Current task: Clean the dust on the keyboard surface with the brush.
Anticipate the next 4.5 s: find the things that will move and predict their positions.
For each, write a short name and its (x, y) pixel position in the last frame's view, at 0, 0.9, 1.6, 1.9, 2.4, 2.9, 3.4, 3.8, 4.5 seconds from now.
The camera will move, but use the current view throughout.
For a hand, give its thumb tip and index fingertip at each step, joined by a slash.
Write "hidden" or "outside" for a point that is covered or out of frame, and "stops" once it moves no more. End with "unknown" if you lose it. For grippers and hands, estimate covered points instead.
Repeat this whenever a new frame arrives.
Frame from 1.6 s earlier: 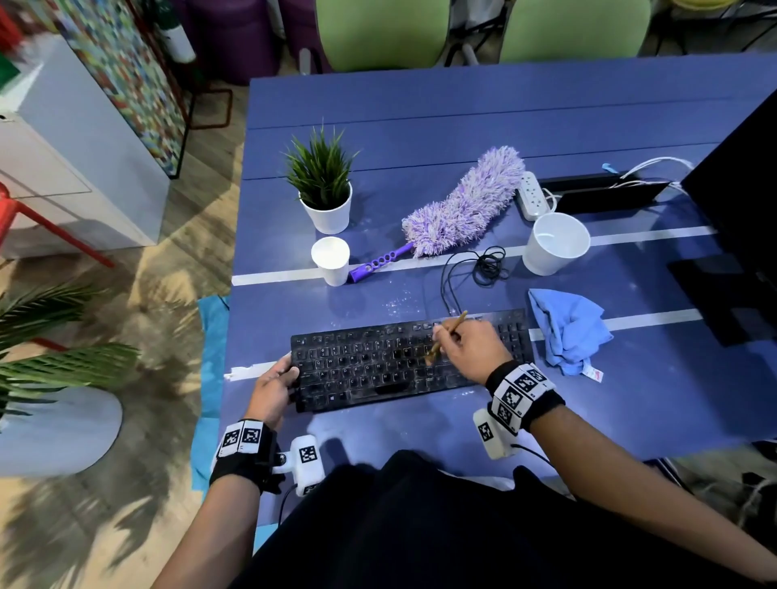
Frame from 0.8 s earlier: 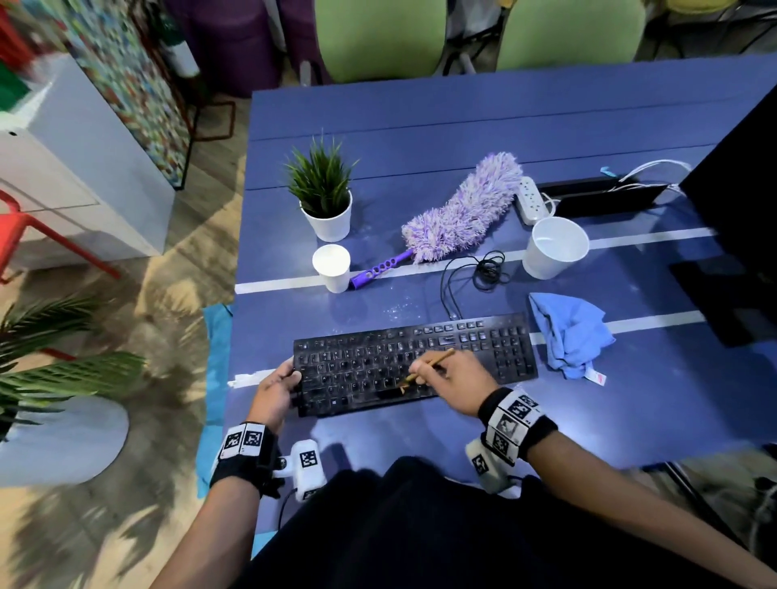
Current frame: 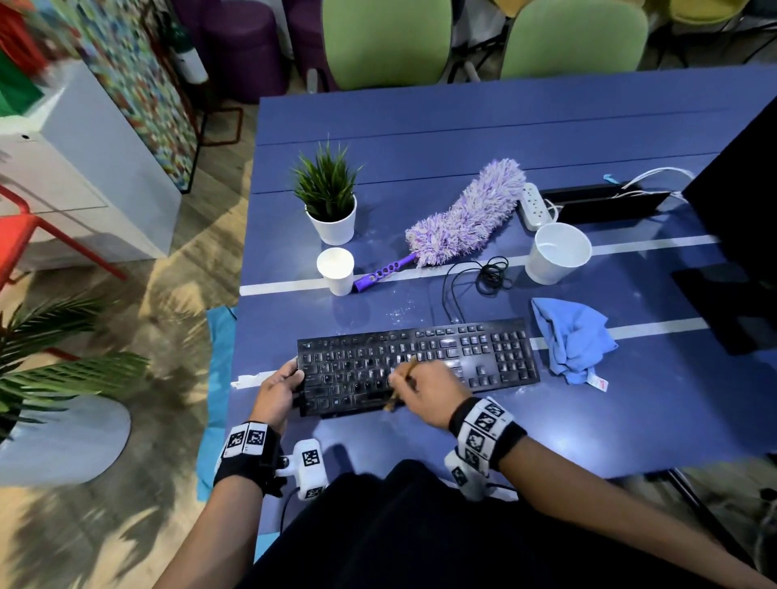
small wooden-handled brush: (402, 383) (410, 387) (489, 381) (484, 372) (497, 351) (516, 347) (521, 347) (495, 362) (445, 381)
right hand: (389, 374)/(401, 397) (395, 386)/(392, 391) (482, 368)/(481, 381) (480, 360)/(475, 374) (492, 342)/(486, 357) (513, 340)/(510, 356) (516, 334)/(517, 355) (485, 356)/(479, 366) (438, 374)/(436, 386)

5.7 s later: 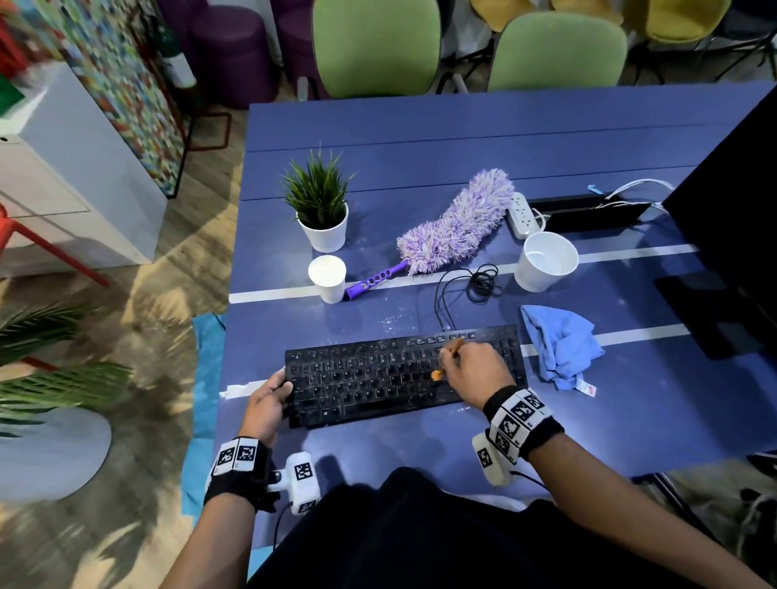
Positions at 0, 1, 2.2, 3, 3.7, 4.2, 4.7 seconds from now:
small wooden-handled brush: (450, 357) (431, 341) (525, 347) (541, 340) (540, 359) (507, 348) (492, 353)
right hand: (442, 345)/(452, 371) (422, 334)/(419, 345) (522, 338)/(513, 349) (535, 331)/(527, 338) (536, 351)/(525, 366) (500, 338)/(489, 349) (484, 345)/(474, 358)

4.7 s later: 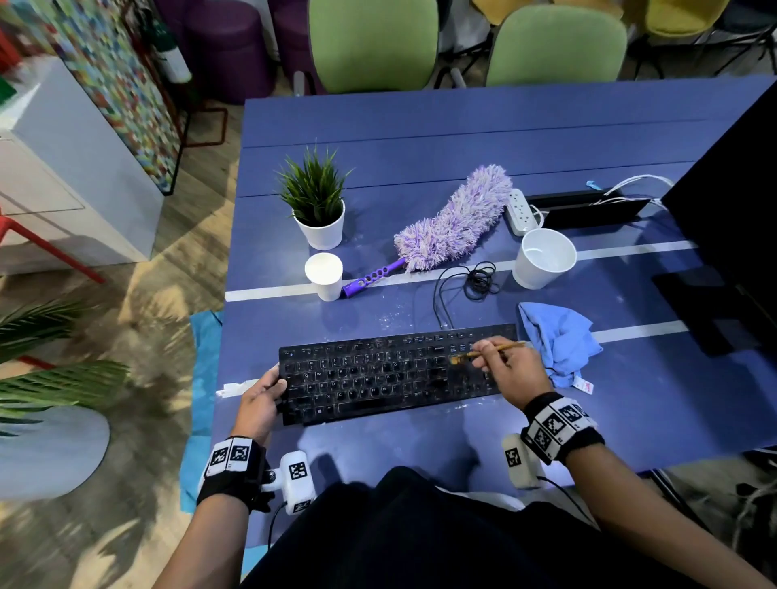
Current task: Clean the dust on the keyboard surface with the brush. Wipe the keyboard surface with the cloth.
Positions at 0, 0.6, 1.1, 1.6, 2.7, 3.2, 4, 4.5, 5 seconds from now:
small wooden-handled brush: (489, 351) (471, 373) (434, 383) (373, 358) (542, 374) (515, 356) stops
blue cloth: (559, 340) (559, 340) (559, 340) (559, 340) (559, 340) (559, 340) (464, 316) (480, 344) (484, 347)
black keyboard: (401, 375) (401, 376) (400, 376) (404, 375) (394, 383) stops
left hand: (286, 389)/(295, 369) (285, 390)/(295, 370) (285, 387)/(294, 371) (289, 387)/(299, 367) (277, 398)/(290, 387) (275, 394)/(277, 390) (328, 402)/(277, 364) (341, 405)/(287, 364) (342, 406)/(286, 363)
right hand: (482, 343)/(472, 356) (465, 366)/(458, 380) (426, 376)/(418, 386) (365, 354)/(357, 362) (530, 414)/(530, 375) (543, 416)/(521, 376) (454, 340)/(465, 347) (447, 377)/(441, 346) (445, 366)/(448, 337)

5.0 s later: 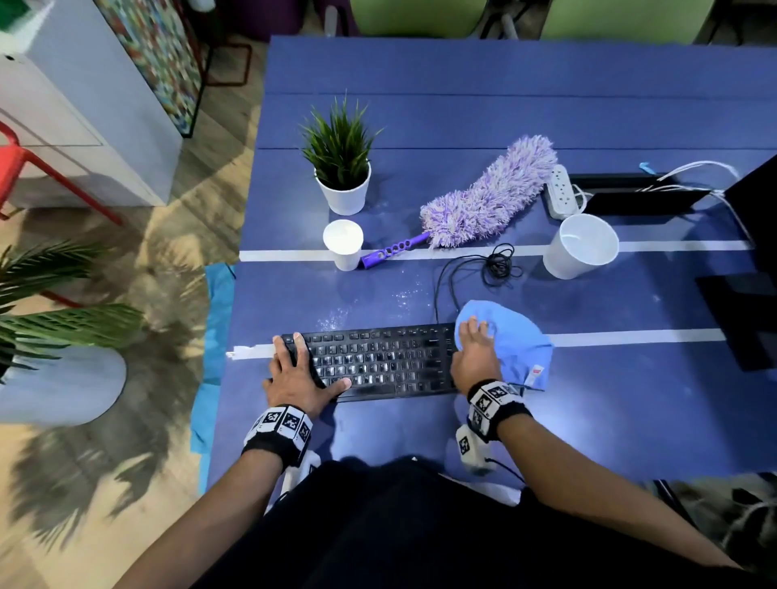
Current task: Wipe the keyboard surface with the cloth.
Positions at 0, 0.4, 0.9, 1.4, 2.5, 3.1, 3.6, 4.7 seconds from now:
blue cloth: (507, 341) (420, 334) (436, 354) (354, 354) (310, 383) (278, 406) (334, 391) (391, 366)
left hand: (350, 381)/(298, 332) (350, 382)/(296, 334) (428, 368)/(422, 322) (368, 361)/(362, 326) (343, 404)/(341, 390) (290, 420)/(288, 391) (362, 411)/(357, 375) (425, 405)/(443, 364)
right hand: (461, 352)/(467, 321) (393, 375)/(375, 340) (469, 376)/(466, 347) (489, 383)/(483, 337) (483, 378)/(474, 343) (491, 377)/(471, 352) stops

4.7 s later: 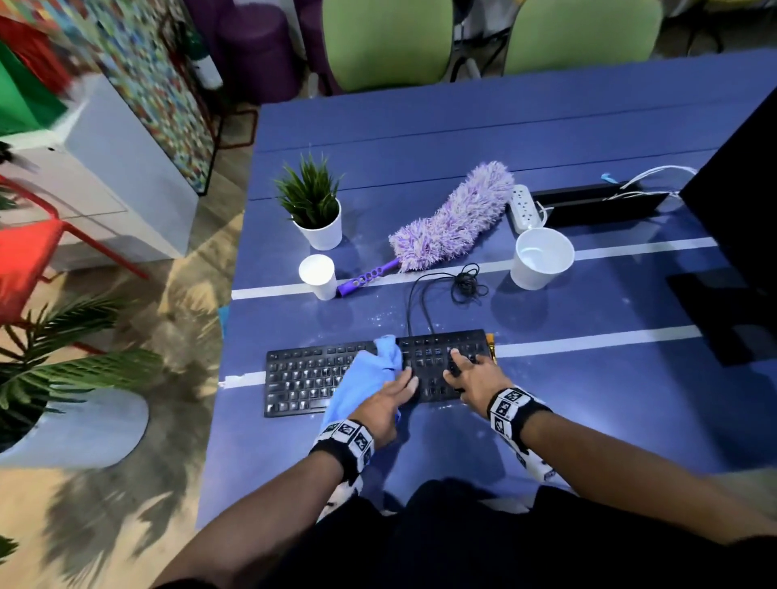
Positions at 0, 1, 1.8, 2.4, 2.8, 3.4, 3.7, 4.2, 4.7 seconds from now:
blue cloth: (363, 384) (404, 392) (445, 357) (449, 333) (460, 395) (467, 389) (382, 414) (418, 393) (321, 403)
left hand: (398, 419)/(415, 379) (314, 419)/(323, 374) (320, 407)/(323, 375) (318, 408)/(322, 376) (319, 407)/(322, 375) (321, 406)/(323, 375) (320, 406)/(323, 375) (313, 405)/(320, 371) (267, 423)/(272, 391)
right hand: (461, 388)/(440, 366) (416, 399)/(406, 385) (465, 361)/(455, 339) (479, 329)/(468, 317) (484, 393)/(477, 382) (491, 387)/(485, 377) (399, 407)/(394, 405) (449, 388)/(438, 380) (335, 403)/(323, 389)

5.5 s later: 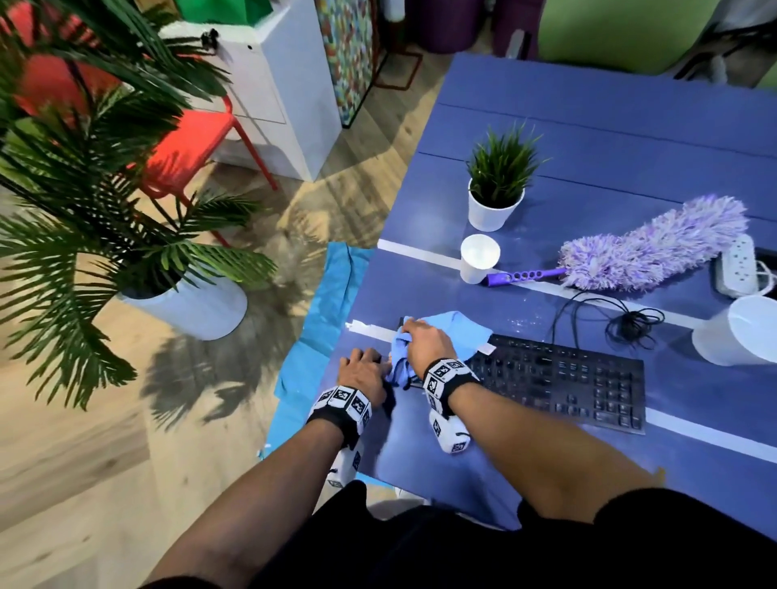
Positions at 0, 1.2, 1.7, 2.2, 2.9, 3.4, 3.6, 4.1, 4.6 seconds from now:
small wooden-handled brush: (672, 524) (672, 524) (672, 524) (742, 494) outside (762, 350) (762, 350) hidden hidden
blue cloth: (437, 344) outside outside outside outside outside outside outside outside
left hand: (379, 383)/(388, 366) (423, 382)/(410, 348) (494, 410)/(523, 338) (495, 422)/(532, 349) stops
right hand: (416, 340)/(404, 335) outside (653, 480)/(672, 502) (713, 464)/(717, 486) outside (699, 460)/(745, 445) (757, 455)/(764, 461) outside (767, 335)/(760, 340)

